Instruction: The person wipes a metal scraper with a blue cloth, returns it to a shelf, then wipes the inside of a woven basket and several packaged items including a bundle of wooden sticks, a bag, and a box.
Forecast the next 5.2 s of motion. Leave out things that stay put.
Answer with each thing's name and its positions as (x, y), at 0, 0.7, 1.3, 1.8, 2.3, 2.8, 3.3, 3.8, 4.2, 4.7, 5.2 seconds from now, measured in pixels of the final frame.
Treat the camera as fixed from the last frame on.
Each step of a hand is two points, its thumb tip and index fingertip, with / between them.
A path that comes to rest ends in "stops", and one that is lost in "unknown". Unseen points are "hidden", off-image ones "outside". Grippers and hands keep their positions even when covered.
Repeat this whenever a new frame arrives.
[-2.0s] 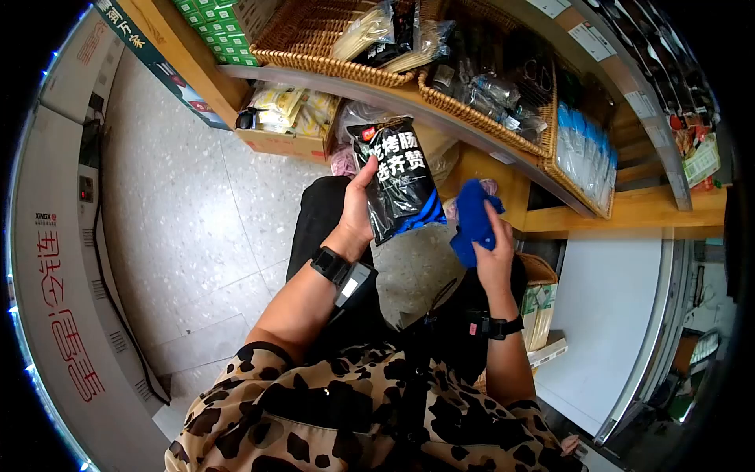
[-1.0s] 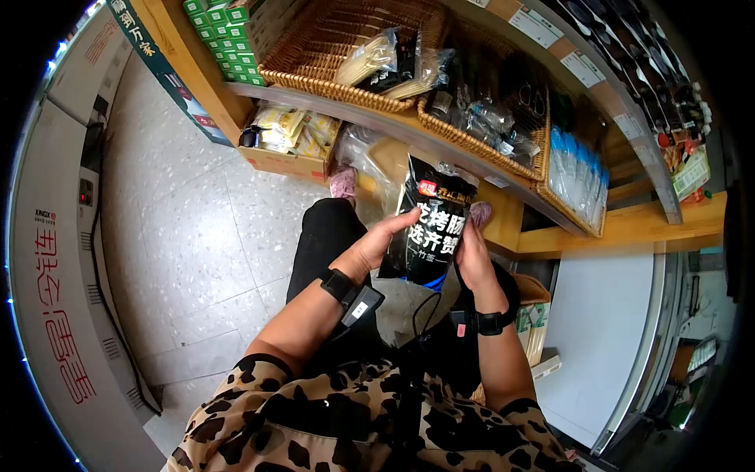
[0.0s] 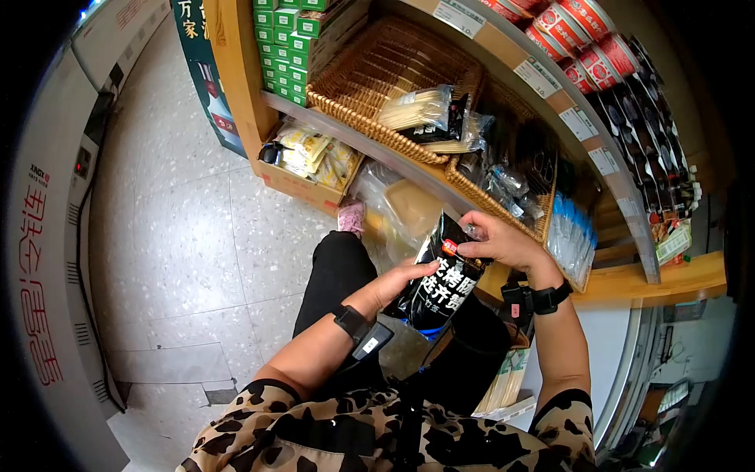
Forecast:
black bag of bamboo skewers: (441, 278) (448, 112) (395, 95) (392, 100) (402, 95) stops
blue cloth: hidden (408, 253) (406, 248) (407, 249) (414, 257) (432, 287) (446, 317) (445, 323) (444, 321) (443, 318) (436, 317)
left hand: (437, 262)/(449, 268) (385, 221)/(411, 227) (391, 221)/(409, 224) (393, 223)/(409, 225) (400, 229)/(412, 230) (422, 252)/(438, 256) (451, 285)/(458, 291) (451, 293)/(456, 298) (449, 291)/(454, 297) (447, 287)/(452, 292) (440, 289)/(445, 292)
right hand: (460, 250)/(458, 232) (497, 96)/(491, 93) (408, 79)/(421, 79) (416, 92)/(424, 67) (452, 121)/(458, 101) (581, 369)/(577, 364) (483, 410)/(479, 410) (475, 391)/(475, 392) (477, 397)/(476, 398) (482, 411)/(479, 409) (474, 395)/(477, 401)

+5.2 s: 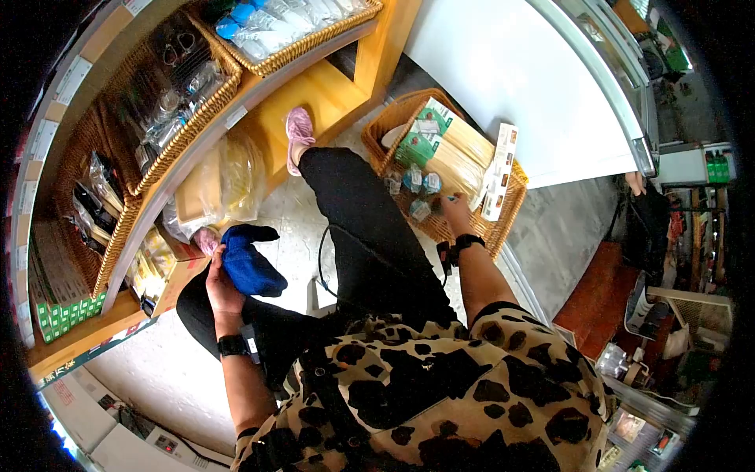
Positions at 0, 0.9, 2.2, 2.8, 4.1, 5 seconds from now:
blue cloth: (251, 261) (252, 255) (244, 275) (224, 290) (192, 320) (189, 323)
long aluminum foil box: (499, 171) (499, 171) (517, 147) (248, 171) (174, 284) (171, 288)
left hand: (216, 254)/(227, 243) (222, 251)/(225, 232) (220, 264)/(221, 244) (198, 282)/(198, 256) (163, 311)/(162, 290) (158, 316)/(160, 294)
right hand: (442, 197)/(457, 194) (444, 198)/(456, 197) (497, 185)/(509, 168) (303, 171)/(286, 215) (193, 281)/(198, 276) (203, 303)/(202, 280)

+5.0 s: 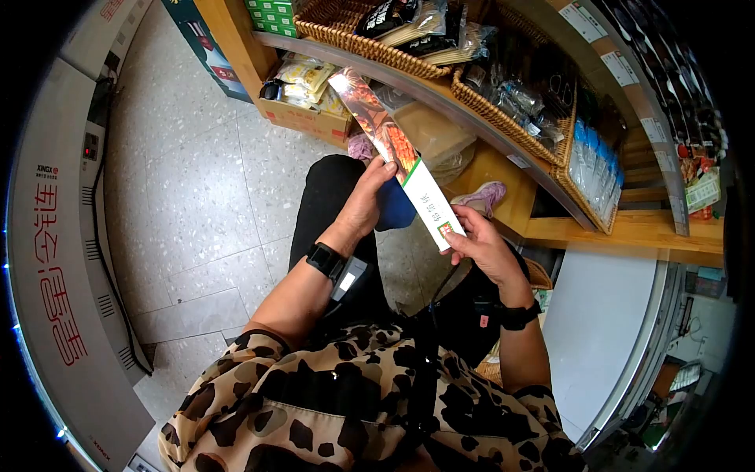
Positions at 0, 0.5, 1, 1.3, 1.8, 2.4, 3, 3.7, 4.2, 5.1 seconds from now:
blue cloth: (395, 206) (395, 207) (396, 190) (382, 184) (374, 182) (379, 183) (380, 179) (380, 172) (438, 186) (526, 222)
long aluminum foil box: (399, 159) (404, 158) (403, 37) outside outside outside outside (395, 115) (410, 162) (493, 245)
left hand: (393, 163)/(406, 155) (392, 162)/(407, 156) (381, 156)/(407, 151) (373, 155)/(395, 148) (371, 157)/(393, 148) (379, 161)/(398, 151) (380, 160)/(395, 148) (366, 147)/(389, 140) (413, 179)/(424, 171) (490, 276)/(497, 227)
right hand: (448, 233)/(444, 211) (447, 236)/(445, 214) (469, 130)/(452, 118) (395, 39)/(381, 43) (353, 13)/(345, 18) (363, 3)/(356, 9) outside (444, 188)/(438, 174) (463, 212)/(462, 190) (527, 230)/(537, 211)

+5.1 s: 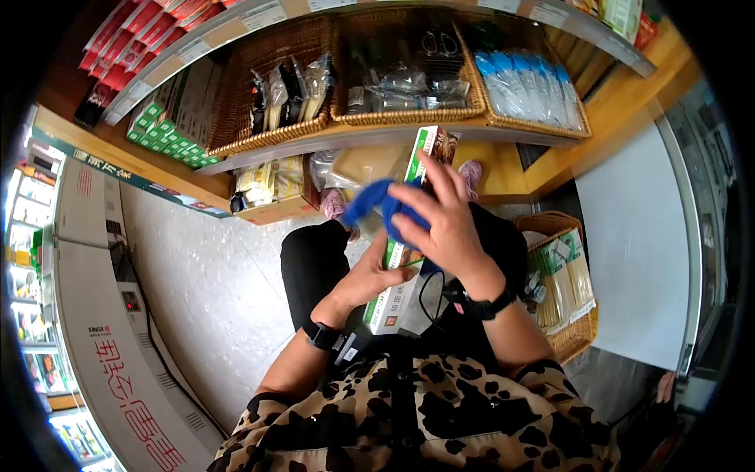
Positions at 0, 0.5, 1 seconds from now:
blue cloth: (393, 210) (421, 181) (500, 166)
long aluminum foil box: (405, 242) (414, 244) (448, 237)
left hand: (413, 273)/(406, 223) (425, 280)/(414, 226) (434, 293)/(434, 235)
right hand: (400, 216)/(399, 192) (412, 229)/(417, 190) (520, 136)/(493, 133)

